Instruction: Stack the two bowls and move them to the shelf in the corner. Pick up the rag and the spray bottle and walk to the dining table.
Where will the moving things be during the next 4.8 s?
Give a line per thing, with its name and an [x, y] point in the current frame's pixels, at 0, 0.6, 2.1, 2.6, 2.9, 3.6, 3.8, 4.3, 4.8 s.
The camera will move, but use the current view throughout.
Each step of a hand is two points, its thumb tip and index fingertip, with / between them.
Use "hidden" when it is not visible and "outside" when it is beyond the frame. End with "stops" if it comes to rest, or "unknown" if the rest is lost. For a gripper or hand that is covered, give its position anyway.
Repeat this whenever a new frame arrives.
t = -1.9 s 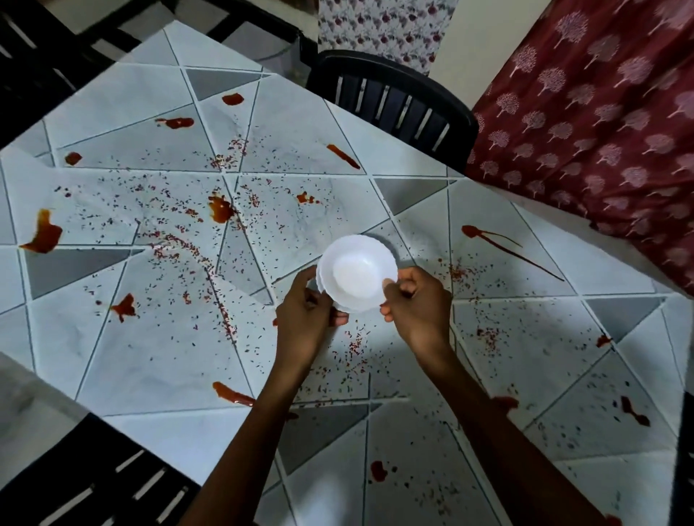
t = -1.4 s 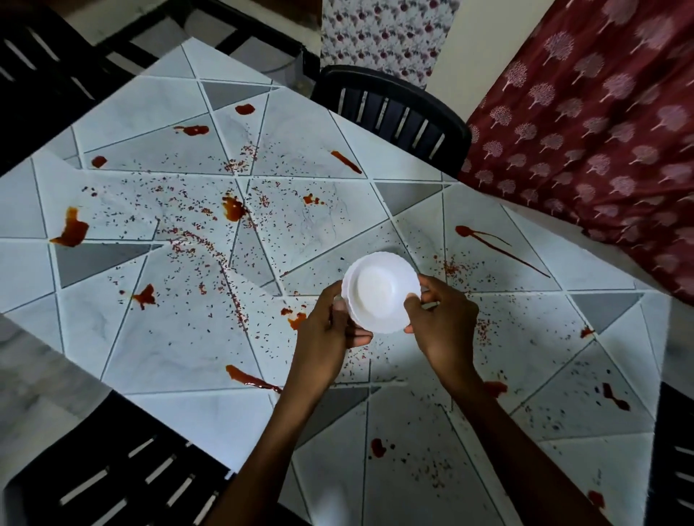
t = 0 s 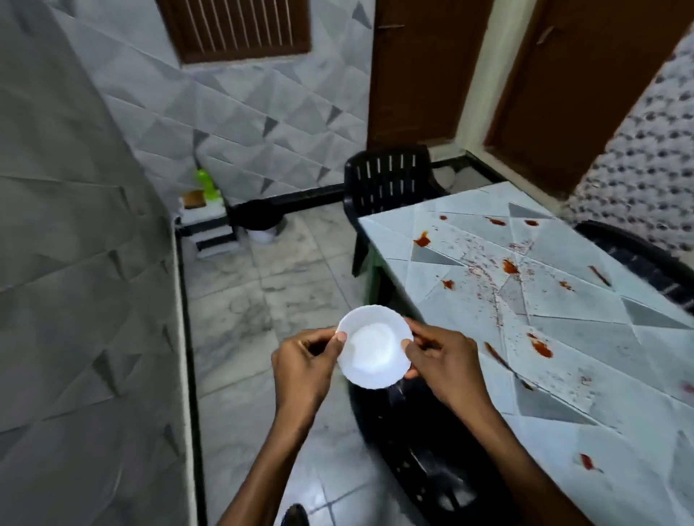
white bowl: [374, 346] [229, 215] [170, 147] [193, 200] [195, 208] [195, 209] [195, 209] [195, 209] hidden
orange-yellow rag: [193, 198] [193, 198] [193, 198] [193, 198] [193, 198] [198, 199] [200, 201] [186, 158] [178, 98]
green spray bottle with pink nozzle: [206, 182] [206, 182] [206, 182] [206, 182] [206, 182] [203, 175] [204, 175] [200, 155] [193, 105]
left hand: [343, 333]/[344, 330] [212, 216]/[212, 214] [159, 146]/[159, 145] [185, 200]/[186, 201] [187, 207]/[187, 208] [200, 197]/[186, 203] [200, 199]/[194, 204] [187, 155]/[184, 159] [181, 95]/[180, 97]
right hand: [408, 344]/[400, 318] [255, 217]/[253, 207] [183, 146]/[184, 146] [203, 199]/[203, 198] [205, 207]/[206, 207] [197, 169]/[208, 166] [197, 167]/[207, 162] [198, 149]/[197, 142] [196, 99]/[198, 89]

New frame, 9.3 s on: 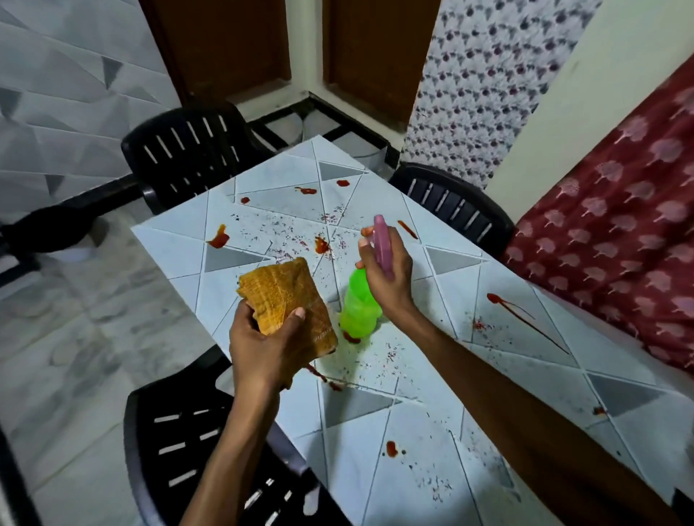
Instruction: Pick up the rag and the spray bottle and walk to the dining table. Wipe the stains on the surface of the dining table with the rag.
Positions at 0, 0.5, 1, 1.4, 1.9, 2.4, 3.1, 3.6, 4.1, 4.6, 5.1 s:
orange-yellow rag: [287, 309] [284, 277] [328, 297] [498, 390] [662, 505] outside [545, 403] [646, 412] [488, 356] [529, 341] [437, 334]
green spray bottle with pink nozzle: [363, 295] [345, 250] stops
left hand: [301, 311]/[282, 299] [295, 281]/[278, 271] [340, 296]/[328, 289] [521, 404]/[525, 397] [584, 451]/[547, 403] [538, 443]/[535, 379] [490, 372]/[498, 369] [481, 356]/[474, 332] [441, 337]/[433, 314] [427, 329]/[424, 306] [396, 341]/[389, 314]
right hand: [363, 238]/[368, 224] [333, 193]/[350, 191] [377, 279]/[391, 260] [504, 374]/[479, 372] [667, 504]/[669, 497] outside [552, 402]/[544, 383] [655, 398]/[643, 400] [486, 356]/[478, 345] [536, 321]/[532, 323] [446, 335]/[443, 320]

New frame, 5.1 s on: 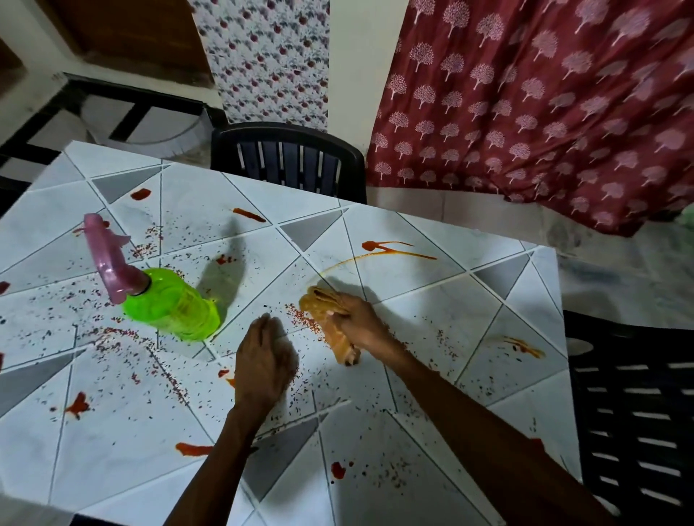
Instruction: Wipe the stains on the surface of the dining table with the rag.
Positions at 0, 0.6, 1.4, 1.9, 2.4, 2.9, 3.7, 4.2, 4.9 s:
orange-yellow rag: [329, 322] [476, 348] [487, 380] [534, 366] [428, 384] [552, 444] [406, 416] outside [363, 451]
left hand: [292, 354]/[272, 326] [356, 390]/[331, 340] [394, 411]/[368, 357] [429, 426]/[400, 362] [415, 441]/[374, 391] [392, 436]/[361, 386] [345, 437]/[325, 391] [347, 488]/[322, 440] [310, 518]/[288, 454]
right hand: [336, 320]/[327, 303] [467, 327]/[476, 319] [499, 375]/[499, 348] [528, 349]/[527, 342] [439, 383]/[425, 357] [544, 424]/[546, 413] [417, 411]/[417, 383] outside/[524, 499] [363, 449]/[361, 421]

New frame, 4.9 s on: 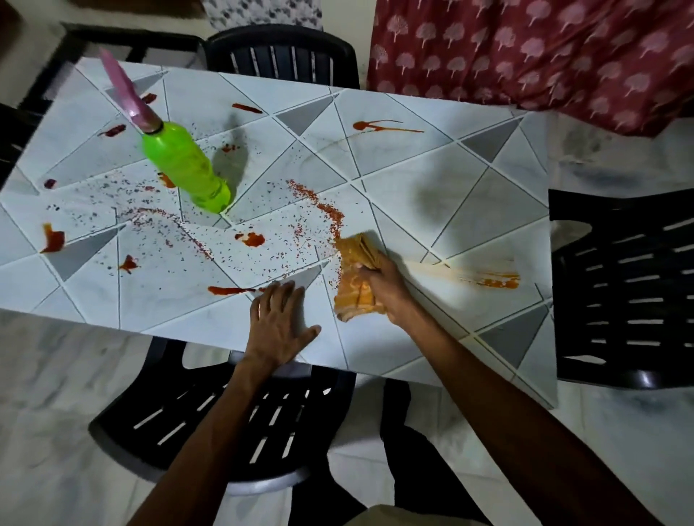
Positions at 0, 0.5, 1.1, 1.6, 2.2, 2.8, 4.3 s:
orange-yellow rag: [358, 277] [411, 348] [295, 230] [388, 241] [261, 191] [353, 141] [255, 206]
left hand: [319, 328]/[299, 291] [284, 312]/[272, 274] [258, 275]/[240, 246] [248, 258]/[221, 236] [228, 236]/[205, 220] [226, 227]/[200, 217] [193, 244]/[199, 236]
right hand: [356, 273]/[355, 255] [412, 340]/[423, 324] [295, 223]/[307, 213] [389, 225]/[393, 225] [266, 186]/[262, 172] [339, 117]/[354, 134] [260, 200]/[254, 188]

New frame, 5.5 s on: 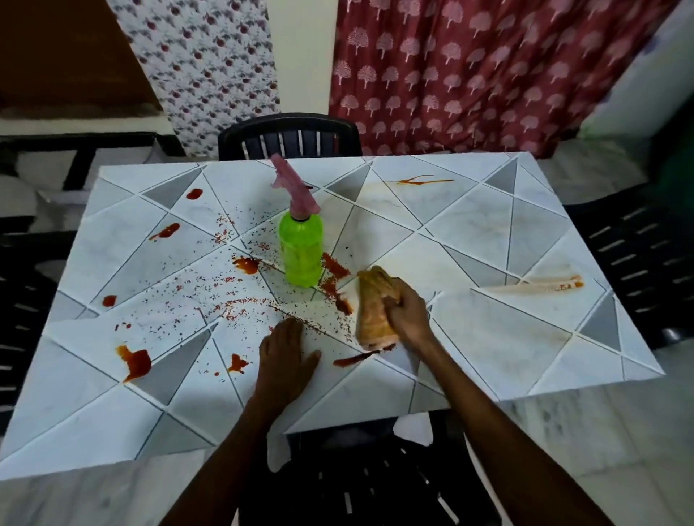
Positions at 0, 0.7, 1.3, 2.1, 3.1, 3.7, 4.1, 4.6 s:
orange-yellow rag: [375, 309] [373, 345] [292, 334] [345, 335] [490, 424] [455, 400] [373, 327] [256, 291]
green spray bottle with pink nozzle: [300, 241] [300, 241] [300, 241] [307, 240] [511, 296] [510, 302] stops
left hand: [318, 352]/[298, 324] [303, 353]/[286, 325] [237, 326]/[241, 309] [316, 261]/[300, 215] [530, 323]/[518, 271] [472, 320]/[472, 274] [298, 276]/[302, 266] [225, 297]/[219, 257]
right hand: [387, 303]/[382, 287] [378, 330]/[373, 323] [306, 334]/[302, 319] [334, 321]/[348, 325] [501, 413]/[483, 405] [462, 388]/[449, 382] [373, 316]/[382, 314] [242, 284]/[254, 278]

